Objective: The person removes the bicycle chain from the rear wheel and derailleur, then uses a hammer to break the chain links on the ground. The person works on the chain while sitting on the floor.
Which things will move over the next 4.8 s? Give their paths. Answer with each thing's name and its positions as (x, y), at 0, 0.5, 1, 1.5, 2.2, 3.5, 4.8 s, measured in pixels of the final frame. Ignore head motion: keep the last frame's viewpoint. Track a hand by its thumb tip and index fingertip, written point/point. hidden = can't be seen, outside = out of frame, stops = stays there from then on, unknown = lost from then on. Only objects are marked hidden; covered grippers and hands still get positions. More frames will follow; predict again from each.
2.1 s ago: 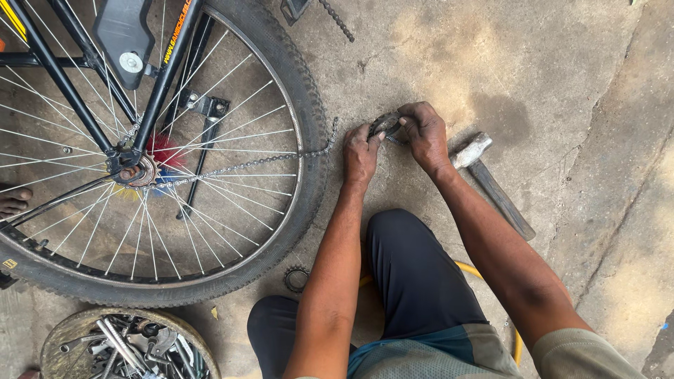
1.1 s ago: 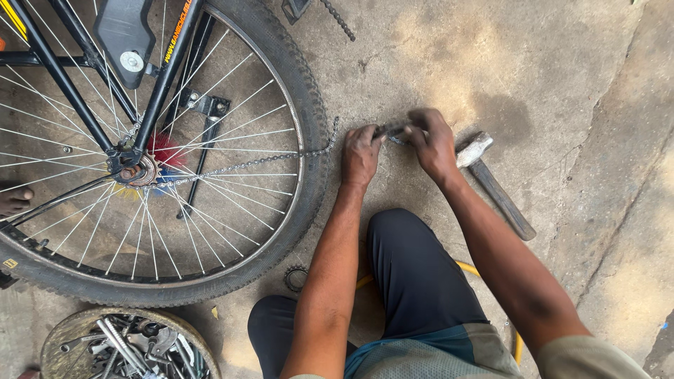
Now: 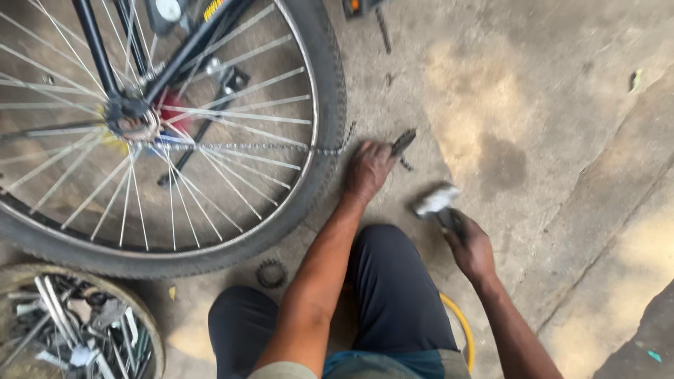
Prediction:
hammer with silver head: (449, 219) (479, 241) (479, 241) (479, 241) (474, 237) (427, 177) (450, 178)
dark toothed sprocket ring: (402, 143) (371, 140) (373, 144) (376, 145) (366, 137) stops
left hand: (396, 156)/(390, 147) (367, 147)/(358, 143) (369, 152)/(362, 144) (370, 151)/(366, 146) (401, 170)/(383, 164) (394, 156)/(391, 148) (392, 155)/(393, 146)
right hand: (444, 228)/(452, 207) (409, 174)/(420, 156) (394, 164)/(402, 157) (395, 168)/(401, 163) (465, 245)/(485, 234) (426, 191)/(436, 180) (445, 184)/(455, 180)

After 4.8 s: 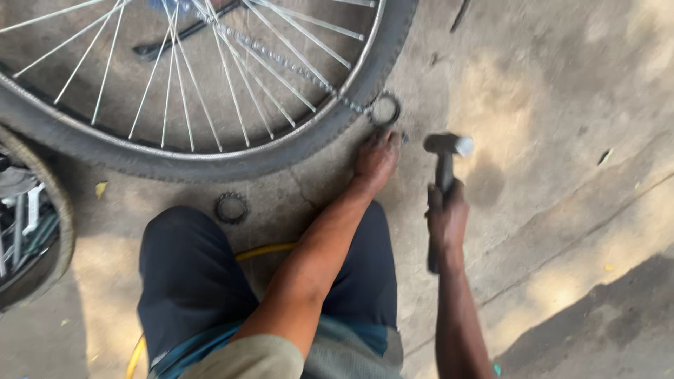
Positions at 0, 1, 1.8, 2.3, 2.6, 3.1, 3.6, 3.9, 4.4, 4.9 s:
hammer with silver head: (444, 181) (443, 201) (443, 201) (443, 201) (443, 201) (443, 201) (480, 195) (448, 189) (468, 201) (468, 201)
dark toothed sprocket ring: (384, 109) (429, 99) (425, 147) (423, 145) (423, 145) (417, 143) (412, 146) (409, 145) (414, 138) (431, 128)
left hand: (393, 139)/(397, 130) (399, 147)/(397, 132) (401, 153)/(395, 138) (401, 153)/(396, 138) (407, 148)/(399, 132) (415, 132)/(423, 123) (409, 132)/(420, 123) (403, 137)/(416, 126) (414, 132)/(413, 122) (399, 137)/(405, 123)
right hand: (430, 185)/(439, 185) (426, 114)/(427, 90) (431, 147)/(432, 142) (430, 147)/(432, 142) (427, 145)/(430, 140) (426, 163)/(450, 154) (452, 206)/(474, 197) (423, 197)/(443, 179) (425, 171)/(449, 158) (430, 140)/(425, 137)

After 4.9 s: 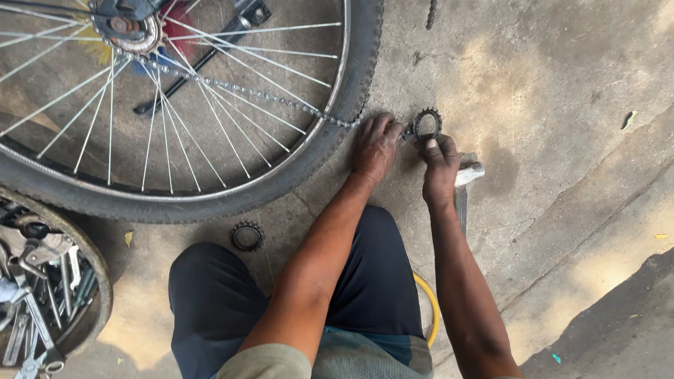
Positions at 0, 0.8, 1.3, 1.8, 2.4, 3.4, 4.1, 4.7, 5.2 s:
hammer with silver head: (461, 202) (461, 202) (461, 202) (461, 202) (461, 202) (456, 204) (443, 156) (431, 206) (427, 205)
dark toothed sprocket ring: (428, 124) (492, 154) (416, 133) (426, 133) (461, 139) (458, 142) (458, 142) (458, 142) (464, 141)
long bicycle chain: (282, 100) (279, 94) (286, 102) (287, 106) (289, 107) (297, 107) (303, 105) (298, 103) (295, 100)
left hand: (400, 136)/(403, 122) (392, 152)/(395, 137) (405, 142)/(406, 128) (393, 129)/(391, 119) (394, 127)/(392, 116) (396, 129)/(388, 120) (397, 129)/(391, 119) (400, 131)/(392, 122) (399, 135)/(388, 110)
right hand: (430, 135)/(425, 133) (483, 157)/(477, 149) (414, 145)/(417, 135) (435, 135)/(435, 126) (461, 146)/(480, 136) (452, 213)/(457, 212) (431, 175)/(448, 162) (449, 196)/(454, 189) (455, 152)/(464, 144)

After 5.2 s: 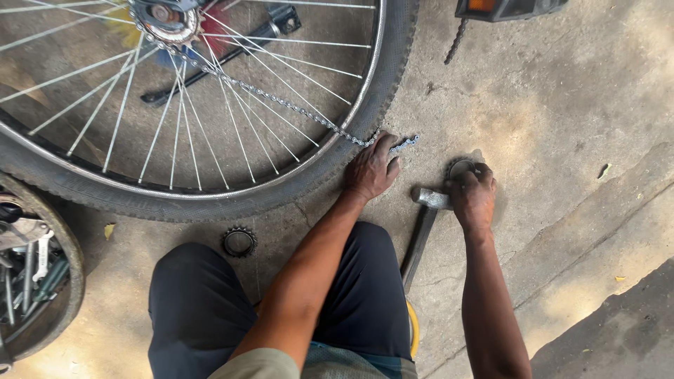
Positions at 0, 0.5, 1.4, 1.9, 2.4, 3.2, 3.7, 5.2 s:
hammer with silver head: (423, 230) (423, 230) (423, 230) (423, 230) (423, 230) (423, 230) (423, 230) (445, 223)
dark toothed sprocket ring: (461, 172) (429, 144) (423, 135) (422, 135) (421, 136) (423, 135) (422, 136) (415, 140)
left hand: (400, 158)/(393, 133) (430, 131)/(433, 122) (420, 127)/(420, 119) (419, 127)/(421, 116) (419, 130)/(423, 119) (417, 129)/(421, 115) (416, 128)/(419, 113) (406, 127)/(413, 116)
right hand: (449, 181)/(458, 174) (445, 142)/(436, 139) (433, 133)/(431, 131) (431, 133)/(430, 130) (428, 134)/(427, 129) (431, 130)/(429, 125) (428, 131)/(427, 126) (438, 217)/(445, 209)

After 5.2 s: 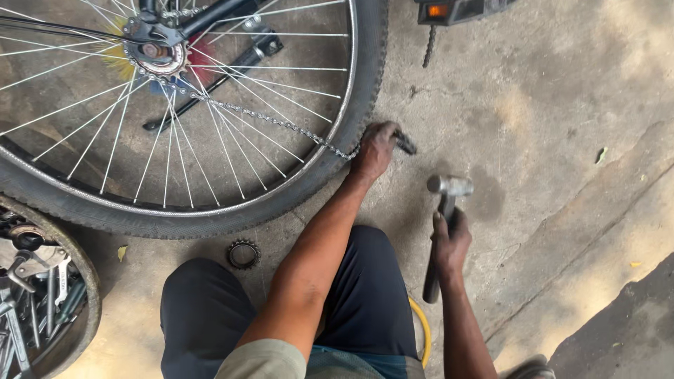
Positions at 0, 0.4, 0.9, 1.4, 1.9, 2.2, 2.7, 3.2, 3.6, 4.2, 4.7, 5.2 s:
hammer with silver head: (443, 221) (452, 241) stops
dark toothed sprocket ring: (403, 142) (411, 119) (401, 89) stops
long bicycle chain: (295, 128) (293, 126) (296, 129) (287, 125) (287, 125) (287, 125) (287, 125) (287, 125) (284, 119) (261, 128) (248, 141) (247, 141)
short piece of chain links: hidden hidden hidden (405, 174) (403, 166) (408, 169) (403, 190) (374, 197) (370, 202) stops
left hand: (397, 130)/(402, 119) (399, 125)/(396, 111) (391, 158)/(393, 147) (395, 174)/(396, 162) (396, 164)/(392, 158) (383, 153)/(380, 142) (400, 183)/(394, 178) (376, 178)/(376, 175) (355, 136)/(357, 123) (316, 188)/(322, 186) (341, 180)/(344, 174) (313, 194)/(304, 192)
right hand: (438, 216)/(445, 207) (420, 184)/(429, 167) (409, 160)/(407, 157) (408, 177)/(407, 171) (409, 175)/(411, 174) (430, 161)/(425, 160) (413, 182)/(411, 179) (384, 191)/(383, 180) (400, 169)/(399, 166) (384, 168)/(382, 165) (379, 174)/(375, 171) (376, 185)/(373, 183)

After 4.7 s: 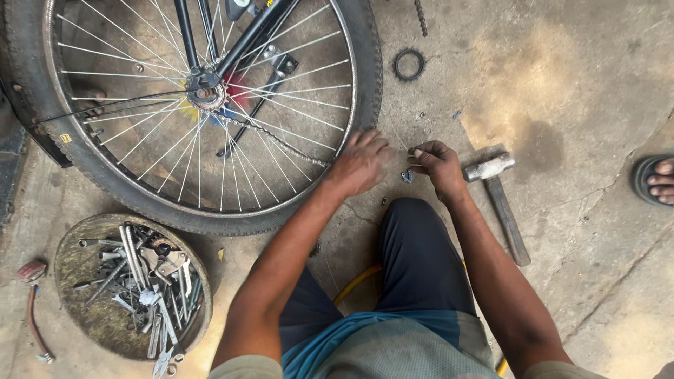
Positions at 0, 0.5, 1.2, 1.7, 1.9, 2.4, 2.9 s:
long bicycle chain: (295, 149) (294, 149) (310, 138) (311, 137) (311, 139) stops
left hand: (382, 165)/(385, 159) (360, 183)/(351, 183) (402, 156)/(403, 140) (402, 158)/(402, 145) (404, 158)/(403, 145) (398, 152)/(397, 146) (409, 140)/(405, 134)
right hand: (416, 150)/(413, 149) (418, 162)/(416, 161) (415, 149)/(414, 147) (414, 151)/(411, 147) (415, 149)/(411, 147) (409, 146)/(405, 141) (419, 132)/(414, 131)

